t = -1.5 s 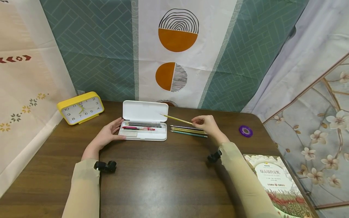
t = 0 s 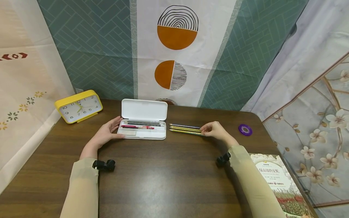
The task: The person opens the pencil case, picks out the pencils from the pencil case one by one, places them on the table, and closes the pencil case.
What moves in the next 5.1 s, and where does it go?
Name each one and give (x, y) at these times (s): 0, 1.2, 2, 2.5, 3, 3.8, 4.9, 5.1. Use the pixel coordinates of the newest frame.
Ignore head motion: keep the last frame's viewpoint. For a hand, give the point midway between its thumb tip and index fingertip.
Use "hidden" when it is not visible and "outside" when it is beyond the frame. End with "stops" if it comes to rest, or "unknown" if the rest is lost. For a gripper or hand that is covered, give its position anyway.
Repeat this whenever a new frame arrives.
right hand: (200, 133) (199, 135) (198, 136) (198, 136) (194, 130) (173, 118) (156, 123) (155, 125)

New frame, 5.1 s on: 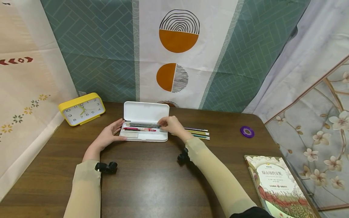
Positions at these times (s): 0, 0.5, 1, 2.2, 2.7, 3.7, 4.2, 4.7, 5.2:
dark pencil: (146, 126) (146, 126) (145, 126) (145, 126) (145, 126) (153, 119) (166, 120) (178, 122) (186, 128)
right hand: (157, 127) (156, 128) (156, 128) (156, 129) (155, 128) (166, 120) (179, 122) (189, 124) (197, 129)

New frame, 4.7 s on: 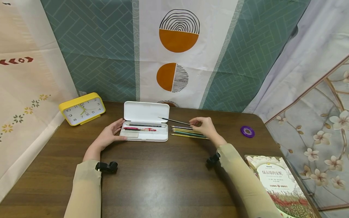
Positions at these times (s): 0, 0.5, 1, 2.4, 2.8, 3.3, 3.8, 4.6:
dark pencil: (178, 122) (186, 128) (191, 134) (191, 139) (191, 139) (196, 140) stops
right hand: (189, 124) (197, 129) (201, 134) (201, 140) (201, 141) (200, 138) (194, 129) (178, 117)

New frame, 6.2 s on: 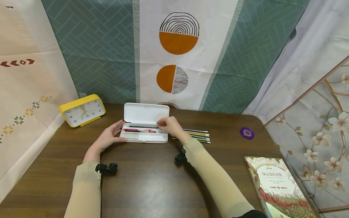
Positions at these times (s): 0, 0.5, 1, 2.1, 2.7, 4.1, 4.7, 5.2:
dark pencil: (146, 127) (146, 127) (145, 128) (145, 128) (144, 128) (164, 118) (184, 127) (189, 134)
right hand: (156, 127) (156, 128) (155, 128) (154, 129) (154, 129) (176, 119) (194, 128) (199, 136)

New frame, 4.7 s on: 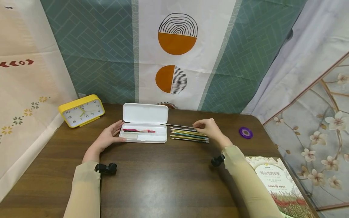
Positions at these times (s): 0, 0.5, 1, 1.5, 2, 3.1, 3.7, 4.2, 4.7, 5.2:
dark pencil: (183, 127) (189, 134) (190, 140) (191, 142) (192, 142) (191, 142) (185, 141) stops
right hand: (193, 128) (198, 136) (198, 141) (200, 142) (200, 144) (199, 141) (187, 125) (176, 113) (168, 108) (165, 110)

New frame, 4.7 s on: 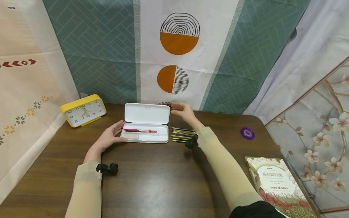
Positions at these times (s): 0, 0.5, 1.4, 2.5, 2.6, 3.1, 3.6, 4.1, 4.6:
right hand: (170, 108) (167, 110) (166, 114) (164, 128) (163, 128) (164, 130) stops

